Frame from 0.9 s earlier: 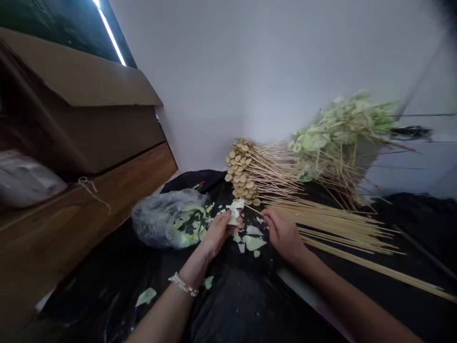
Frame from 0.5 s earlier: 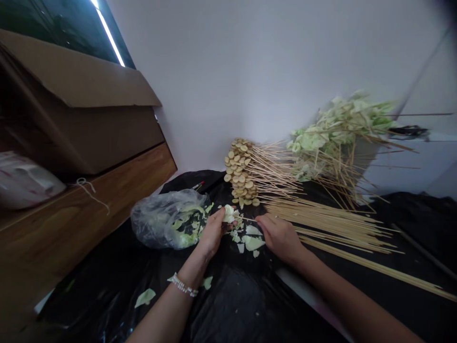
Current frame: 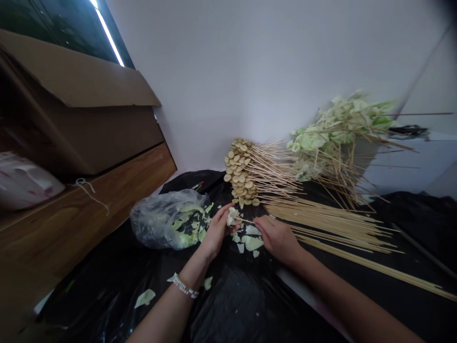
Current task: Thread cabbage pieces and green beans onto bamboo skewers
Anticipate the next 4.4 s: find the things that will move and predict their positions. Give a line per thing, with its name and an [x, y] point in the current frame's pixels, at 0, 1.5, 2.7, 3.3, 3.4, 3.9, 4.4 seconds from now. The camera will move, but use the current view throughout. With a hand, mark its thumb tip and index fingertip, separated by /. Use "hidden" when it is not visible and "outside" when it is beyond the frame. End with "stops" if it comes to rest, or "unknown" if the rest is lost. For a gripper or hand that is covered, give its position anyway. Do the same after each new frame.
left hand: [232, 211]/[235, 205] [230, 213]/[229, 207] [233, 215]/[231, 210] [235, 216]/[233, 209] [234, 216]/[233, 208] [233, 220]/[233, 207] [236, 221]/[235, 207]

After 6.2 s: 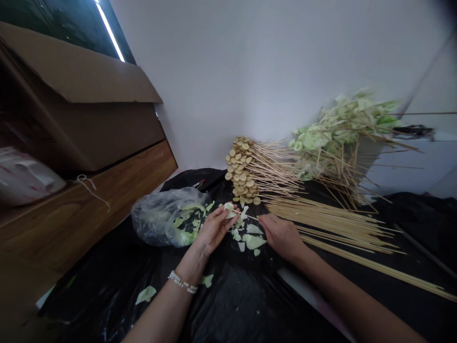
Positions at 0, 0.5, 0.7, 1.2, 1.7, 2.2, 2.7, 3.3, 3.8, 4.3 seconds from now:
left hand: [230, 210]/[232, 205] [233, 212]/[233, 205] [234, 213]/[235, 207] [227, 209]/[234, 207] [225, 209]/[232, 206] [227, 212]/[231, 206] [224, 206]/[223, 206] [231, 212]/[226, 209] stops

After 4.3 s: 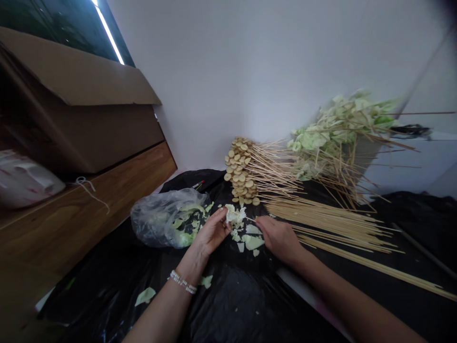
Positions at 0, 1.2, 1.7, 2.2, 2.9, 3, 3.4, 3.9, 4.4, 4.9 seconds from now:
bamboo skewer: [253, 220] [253, 220] [252, 219] [253, 219] [253, 219] [254, 219] [255, 218] [254, 220] [265, 207] [263, 209]
handful of pale cabbage pieces: [232, 213] [230, 213] [231, 213] [232, 213] [233, 214] [234, 214] [236, 214] [239, 216] [249, 199] [247, 201]
large pale green cabbage piece: [252, 242] [252, 242] [252, 242] [252, 242] [252, 242] [252, 242] [252, 242] [252, 242] [252, 242] [249, 229]
left hand: [228, 210]/[226, 209] [226, 211]/[223, 209] [229, 211]/[227, 207] [228, 210]/[228, 205] [230, 210]/[230, 206] [232, 211]/[231, 206] [235, 214]/[234, 205] [236, 217]/[236, 208] [247, 226]/[245, 220] [247, 229]/[245, 226]
right hand: [260, 225]/[255, 226] [260, 224]/[255, 225] [260, 224]/[256, 224] [261, 224]/[257, 226] [262, 224]/[258, 227] [263, 224]/[258, 227] [264, 223]/[260, 227] [262, 225]/[259, 228] [272, 212]/[268, 213] [269, 214]/[266, 215]

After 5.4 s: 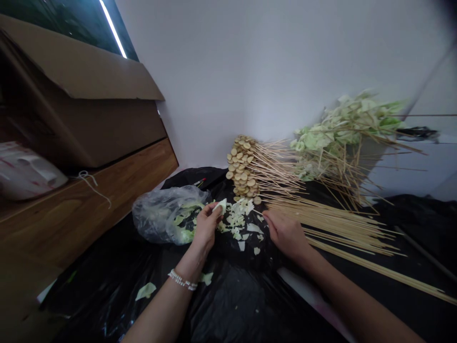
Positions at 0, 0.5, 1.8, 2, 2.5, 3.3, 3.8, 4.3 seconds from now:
handful of pale cabbage pieces: [244, 206] [240, 214] [244, 216] [244, 215] [248, 208] stops
large pale green cabbage piece: [221, 206] [228, 206] [238, 210] [238, 210] [243, 207] stops
medium pale cabbage piece: [253, 228] [253, 228] [253, 228] [253, 228] [253, 228] [253, 228] [249, 218] [230, 211]
left hand: [224, 206]/[221, 205] [230, 208]/[226, 208] [240, 215]/[237, 212] [240, 216]/[238, 212] [242, 221]/[241, 207] [249, 236]/[255, 234] [245, 225]/[250, 225] [233, 215]/[229, 204]

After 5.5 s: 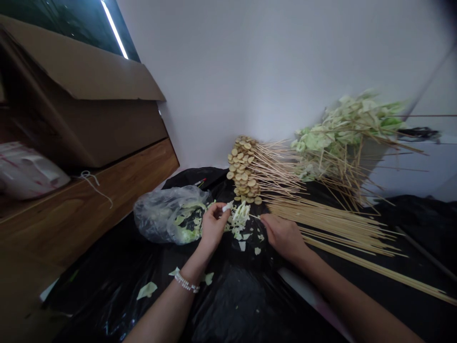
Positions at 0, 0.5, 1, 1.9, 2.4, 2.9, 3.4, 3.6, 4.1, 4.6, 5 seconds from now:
handful of pale cabbage pieces: [244, 212] [244, 212] [245, 212] [248, 206] [249, 205] [244, 212] [244, 212] [244, 212] [244, 213] [240, 210] [223, 200]
small white cabbage piece: [246, 236] [246, 236] [246, 236] [247, 235] [239, 223] [231, 211] [232, 212] [232, 212] [232, 212] [230, 211] hidden
left hand: [231, 209]/[228, 208] [234, 212]/[232, 210] [235, 211]/[239, 209] [247, 237]/[249, 234] [238, 218]/[237, 218] [232, 210]/[229, 207] [233, 211]/[232, 208] [232, 210]/[233, 207] [234, 212]/[233, 209] [230, 211]/[231, 207] [214, 201]/[213, 198]
right hand: [264, 222]/[260, 223] [264, 222]/[261, 224] [265, 222]/[261, 224] [267, 218]/[263, 220] [269, 216]/[264, 217] [265, 221]/[260, 224] [265, 222]/[259, 225] [266, 222]/[260, 225] [266, 223]/[261, 226] [263, 221]/[261, 222] [278, 216]/[274, 218]

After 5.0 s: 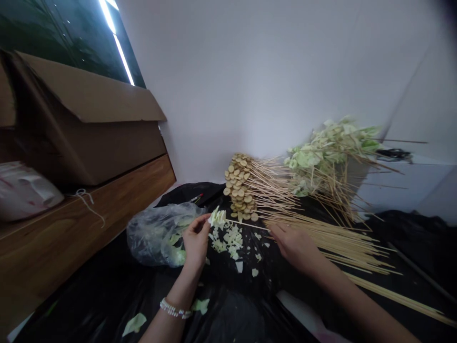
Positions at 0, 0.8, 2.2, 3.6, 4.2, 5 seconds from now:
left hand: [211, 220]/[211, 216] [217, 221]/[211, 214] [222, 225]/[222, 222] [220, 228]/[221, 225] [191, 232]/[196, 232] unknown
right hand: [275, 234]/[271, 236] [324, 153]/[323, 153] [316, 162]/[317, 162] [274, 233]/[272, 236] [271, 246]/[268, 248] [273, 247]/[270, 248]

